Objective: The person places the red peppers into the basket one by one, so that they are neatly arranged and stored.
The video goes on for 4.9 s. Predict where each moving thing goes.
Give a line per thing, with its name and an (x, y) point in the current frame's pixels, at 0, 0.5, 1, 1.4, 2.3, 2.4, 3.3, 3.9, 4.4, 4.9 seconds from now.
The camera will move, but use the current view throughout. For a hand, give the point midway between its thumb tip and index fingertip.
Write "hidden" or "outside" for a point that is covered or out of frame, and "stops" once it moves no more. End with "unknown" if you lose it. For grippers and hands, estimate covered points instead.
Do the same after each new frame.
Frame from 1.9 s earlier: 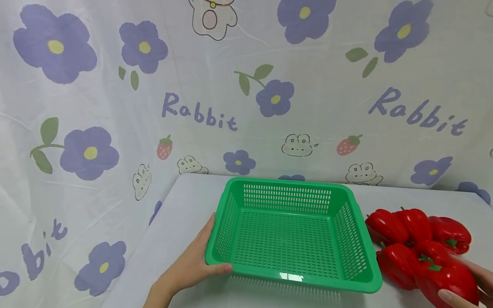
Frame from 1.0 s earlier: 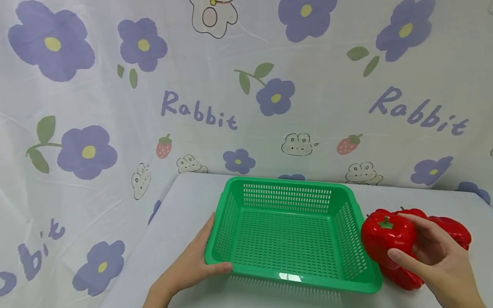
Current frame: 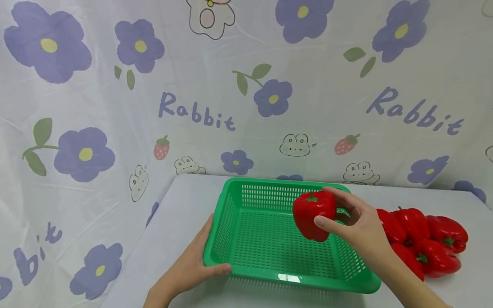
red bell pepper: (314, 215) (279, 192) (258, 193) (253, 200) (245, 208) stops
right hand: (318, 196) (283, 179) (261, 183) (257, 190) (251, 200) (252, 199) (252, 198) (252, 197) (255, 197) (272, 195)

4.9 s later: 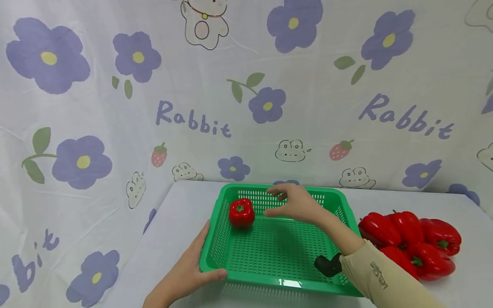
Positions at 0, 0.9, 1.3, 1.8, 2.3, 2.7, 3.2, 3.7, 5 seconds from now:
right hand: (268, 199) (386, 220) (408, 232) (392, 240) (388, 243) (383, 247) (386, 245) (394, 240) (398, 235)

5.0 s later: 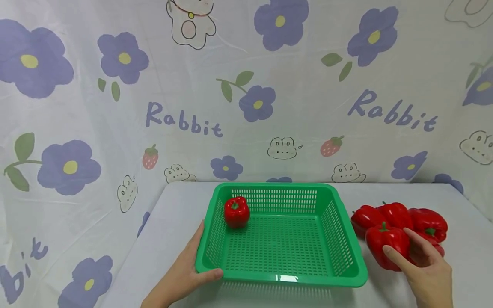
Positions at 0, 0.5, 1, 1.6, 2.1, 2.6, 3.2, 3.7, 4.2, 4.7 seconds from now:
red bell pepper: (387, 246) (383, 240) (372, 228) (335, 200) (302, 200) (285, 198) (273, 199) (267, 197) (261, 208) (262, 211)
right hand: (388, 226) (383, 222) (372, 209) (337, 188) (306, 187) (289, 186) (279, 188) (273, 187) (266, 198) (269, 204)

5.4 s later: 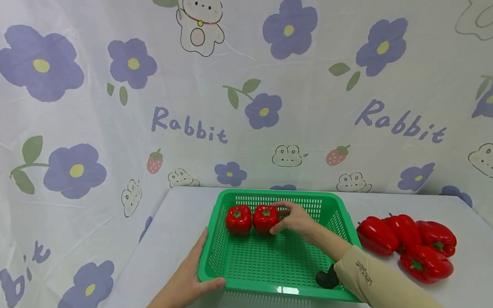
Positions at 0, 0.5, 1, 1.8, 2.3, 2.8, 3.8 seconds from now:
right hand: (273, 213) (275, 213) (277, 212) (284, 206) (303, 189) (345, 196) (437, 241)

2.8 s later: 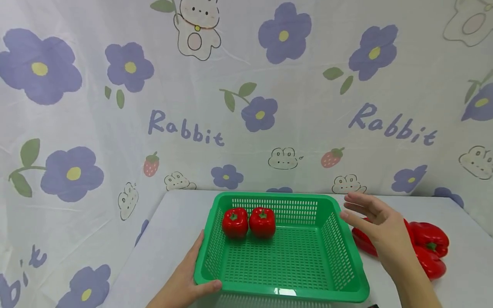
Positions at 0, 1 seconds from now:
right hand: (340, 197) (430, 241)

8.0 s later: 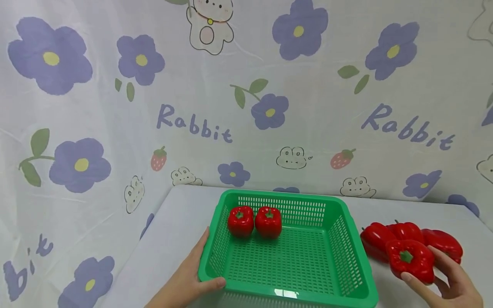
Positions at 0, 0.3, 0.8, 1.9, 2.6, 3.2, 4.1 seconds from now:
red bell pepper: (411, 261) (406, 260) (405, 257) (323, 250) (314, 234) (303, 230) (293, 224)
right hand: (405, 242) (403, 243) (399, 242) (323, 236) (314, 224) (303, 221) (296, 216)

